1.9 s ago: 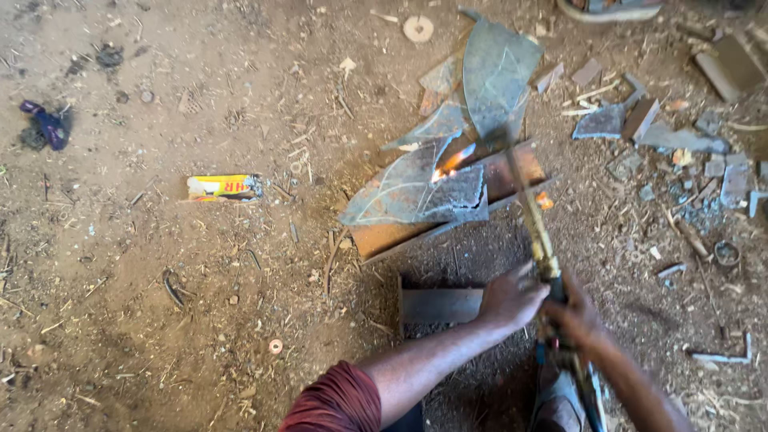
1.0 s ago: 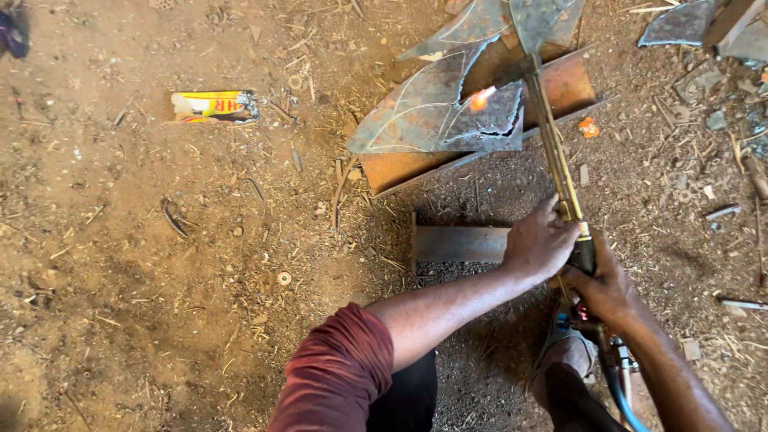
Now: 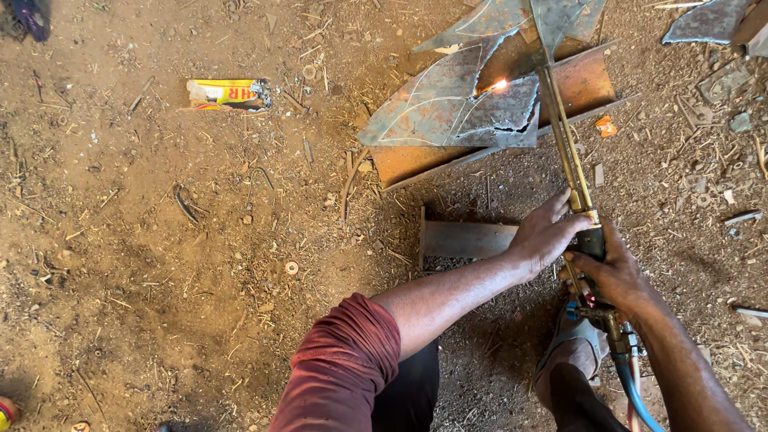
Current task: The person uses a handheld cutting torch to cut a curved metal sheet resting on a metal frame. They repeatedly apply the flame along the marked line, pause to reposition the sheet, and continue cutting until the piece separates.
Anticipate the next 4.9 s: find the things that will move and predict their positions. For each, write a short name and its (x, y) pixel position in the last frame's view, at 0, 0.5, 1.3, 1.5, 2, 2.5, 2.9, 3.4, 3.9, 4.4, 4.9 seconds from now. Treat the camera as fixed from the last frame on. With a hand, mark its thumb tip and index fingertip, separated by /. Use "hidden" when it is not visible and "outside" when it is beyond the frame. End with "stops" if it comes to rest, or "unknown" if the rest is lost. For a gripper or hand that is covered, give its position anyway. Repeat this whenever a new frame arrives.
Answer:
right hand: (572, 255)/(588, 218) (571, 254)/(590, 216) (570, 255)/(585, 224) (570, 257)/(586, 224) (572, 256)/(588, 222) (571, 258)/(586, 223) (570, 258)/(583, 226) (570, 262)/(580, 230) (571, 263)/(580, 237) (573, 261)/(583, 230) (573, 263)/(584, 228)

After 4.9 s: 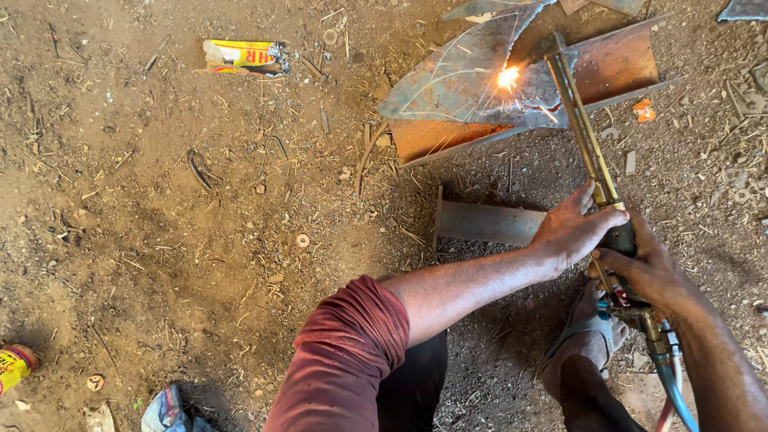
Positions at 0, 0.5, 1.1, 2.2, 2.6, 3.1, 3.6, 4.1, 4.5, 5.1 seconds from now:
left hand: (623, 218)/(596, 182) (625, 221)/(590, 185) (632, 222)/(591, 180) (628, 226)/(582, 192) (627, 230)/(586, 194) (625, 233)/(589, 196) (623, 233)/(589, 196) (624, 234)/(597, 206) (623, 237)/(598, 219) (625, 241)/(595, 213)
right hand: (598, 254)/(614, 218) (600, 255)/(612, 220) (602, 258)/(612, 228) (600, 261)/(609, 233) (604, 264)/(612, 234) (606, 268)/(617, 227) (602, 268)/(616, 238) (605, 269)/(627, 227) stops

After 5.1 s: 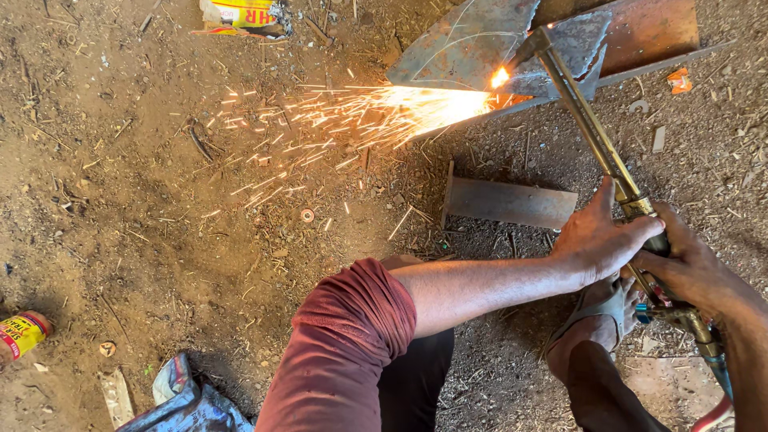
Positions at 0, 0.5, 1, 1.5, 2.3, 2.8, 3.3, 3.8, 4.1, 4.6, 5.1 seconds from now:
brass cutting torch: (640, 215) (637, 217) (635, 216) (675, 235) (684, 274) (718, 277) (721, 268) (726, 261) (726, 265) (752, 270) (754, 271)
curved chalk-marked metal sheet: (466, 47) (466, 47) (466, 47) (466, 47) (466, 47) (454, 34) (461, 64) (469, 57) (518, 25) outside outside
left hand: (662, 228)/(627, 195) (657, 232)/(609, 184) (655, 231)/(614, 188) (687, 264)/(661, 174) (341, 67)/(338, 57) (357, 52)/(362, 65) (376, 118)/(380, 121) (382, 104)/(387, 105) (402, 72)/(404, 65) (509, 54)/(511, 59) (567, 49)/(569, 48)
right hand: (632, 258)/(653, 212) (630, 260)/(655, 211) (634, 259)/(654, 212) (636, 259)/(662, 223) (670, 264)/(675, 240) (671, 276)/(707, 255) (666, 273)/(709, 252) (665, 270)/(710, 251) (665, 271)/(711, 256) (684, 274)/(734, 256) (686, 276)/(740, 256)

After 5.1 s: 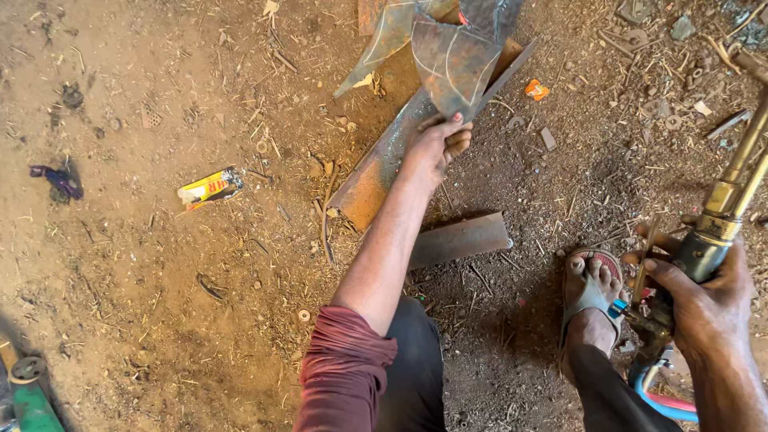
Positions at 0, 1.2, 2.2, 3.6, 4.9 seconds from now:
brass cutting torch: (710, 240) (701, 240) (675, 242) (613, 245) (532, 278)
curved chalk-marked metal sheet: (455, 66) (435, 70) (382, 121) (429, 171) (429, 171)
left hand: (459, 120)/(462, 118) (426, 114)/(429, 112) (430, 157)/(437, 168) (596, 236)/(590, 233) (538, 246)/(542, 255)
right hand: (655, 266)/(692, 230) (650, 267)/(682, 230) (630, 269)/(655, 229) (595, 286)/(610, 256) (509, 311)/(528, 290)

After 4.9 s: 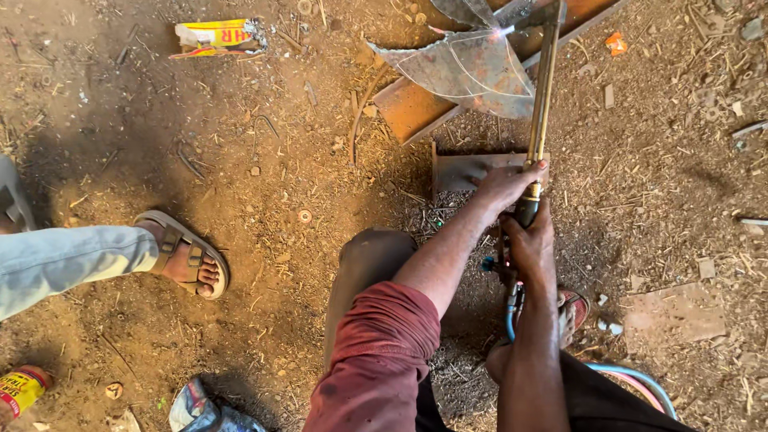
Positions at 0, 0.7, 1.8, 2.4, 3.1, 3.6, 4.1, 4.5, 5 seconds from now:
left hand: (544, 169)/(536, 186) (535, 158)/(532, 190) stops

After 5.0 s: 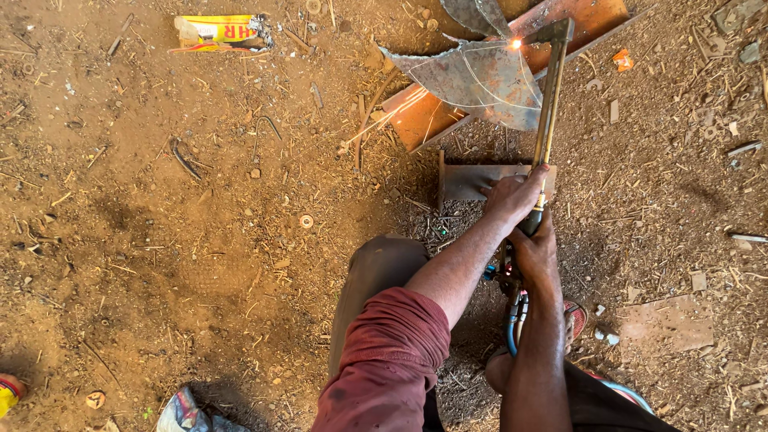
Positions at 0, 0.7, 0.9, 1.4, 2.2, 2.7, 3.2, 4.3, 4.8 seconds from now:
left hand: (540, 167)/(532, 198) (540, 167)/(535, 198) (540, 167)/(535, 199) (538, 169)/(531, 198) (537, 167)/(532, 194) (537, 168)/(531, 194) (534, 168)/(529, 194) (528, 166)/(520, 194) (526, 166)/(518, 192)

